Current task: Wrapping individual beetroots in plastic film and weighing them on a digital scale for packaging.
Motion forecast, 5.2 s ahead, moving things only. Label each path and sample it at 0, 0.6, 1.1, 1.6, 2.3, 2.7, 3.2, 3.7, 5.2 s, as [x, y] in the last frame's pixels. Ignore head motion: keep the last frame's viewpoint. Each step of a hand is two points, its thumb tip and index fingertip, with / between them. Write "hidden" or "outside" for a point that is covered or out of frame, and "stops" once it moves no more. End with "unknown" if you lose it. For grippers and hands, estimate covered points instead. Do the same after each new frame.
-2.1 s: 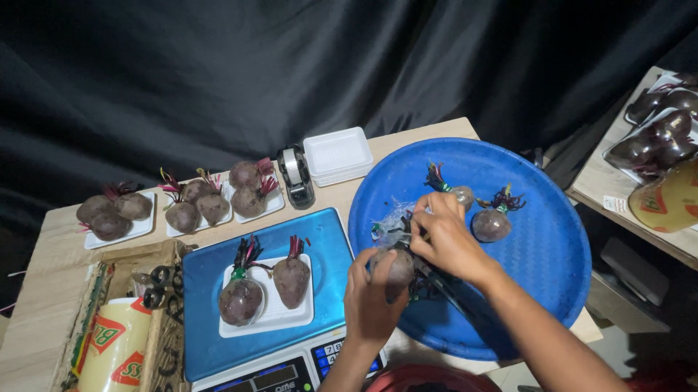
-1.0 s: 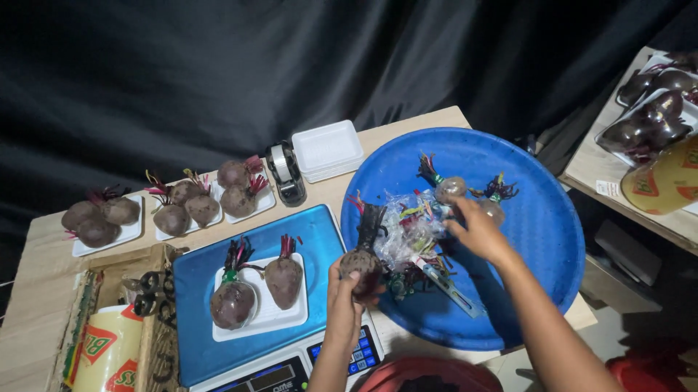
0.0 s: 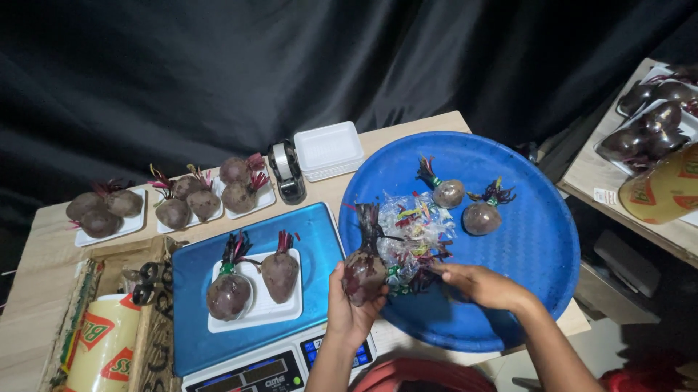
blue-handled knife: hidden hidden [399, 266] [397, 264] [400, 260] [434, 257] [409, 262] [407, 262] [402, 253]
left hand: [342, 263]/[374, 264] [373, 273]/[367, 252] [368, 273]/[366, 252] [384, 280]/[367, 251] [361, 268]/[374, 256] [373, 270]/[364, 246] [356, 260]/[375, 255] [356, 259]/[379, 255] [350, 257]/[375, 262]
right hand: [445, 277]/[430, 267] [419, 279]/[404, 238] [406, 273]/[390, 238] [399, 268]/[384, 235] [407, 266]/[390, 238] [441, 266]/[422, 219] [415, 273]/[400, 228] [415, 272]/[405, 232] [411, 270]/[397, 235]

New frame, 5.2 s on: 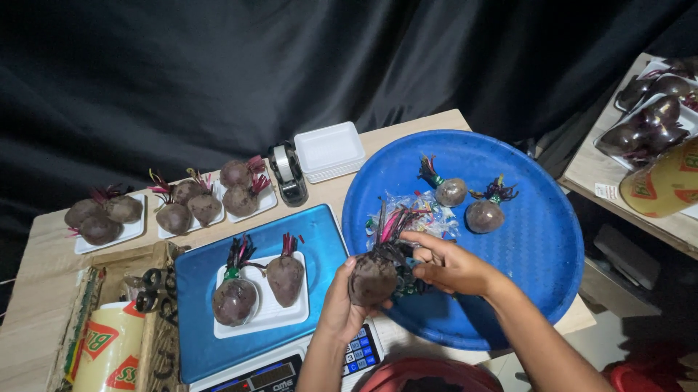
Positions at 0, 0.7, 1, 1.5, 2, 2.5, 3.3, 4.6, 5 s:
blue-handled knife: [408, 253] [429, 250] [421, 256] [437, 280] [437, 281] [439, 279] [410, 246] [418, 257] [407, 261]
left hand: [354, 258]/[378, 262] [363, 266]/[363, 250] [375, 269]/[372, 250] [371, 269]/[370, 251] [373, 270]/[370, 250] [361, 263]/[368, 249] [349, 257]/[385, 264] [347, 256]/[380, 261] [358, 257]/[396, 269]
right hand: [415, 269]/[400, 234] [438, 270]/[413, 234] [427, 262]/[408, 229] [429, 258]/[405, 235] [426, 254]/[400, 228] [431, 253]/[404, 235] [407, 267]/[397, 235] [424, 265]/[415, 233] [408, 279]/[390, 250]

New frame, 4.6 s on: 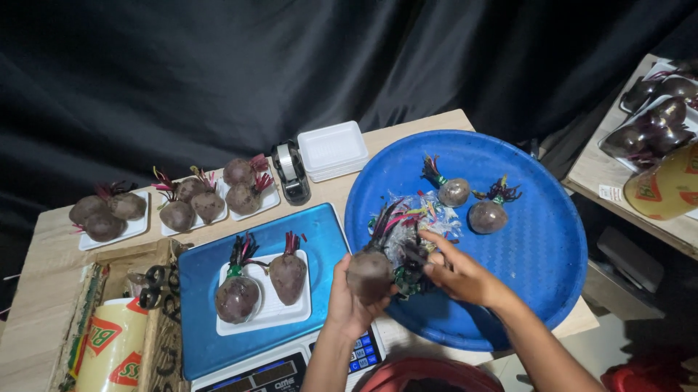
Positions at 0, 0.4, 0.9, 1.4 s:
left hand: [349, 255]/[383, 260] [361, 255]/[399, 268] [365, 261]/[398, 273] [354, 254]/[394, 267]
right hand: [427, 265]/[418, 232] [411, 279]/[393, 249] [411, 271]/[397, 250] [417, 275]/[411, 231]

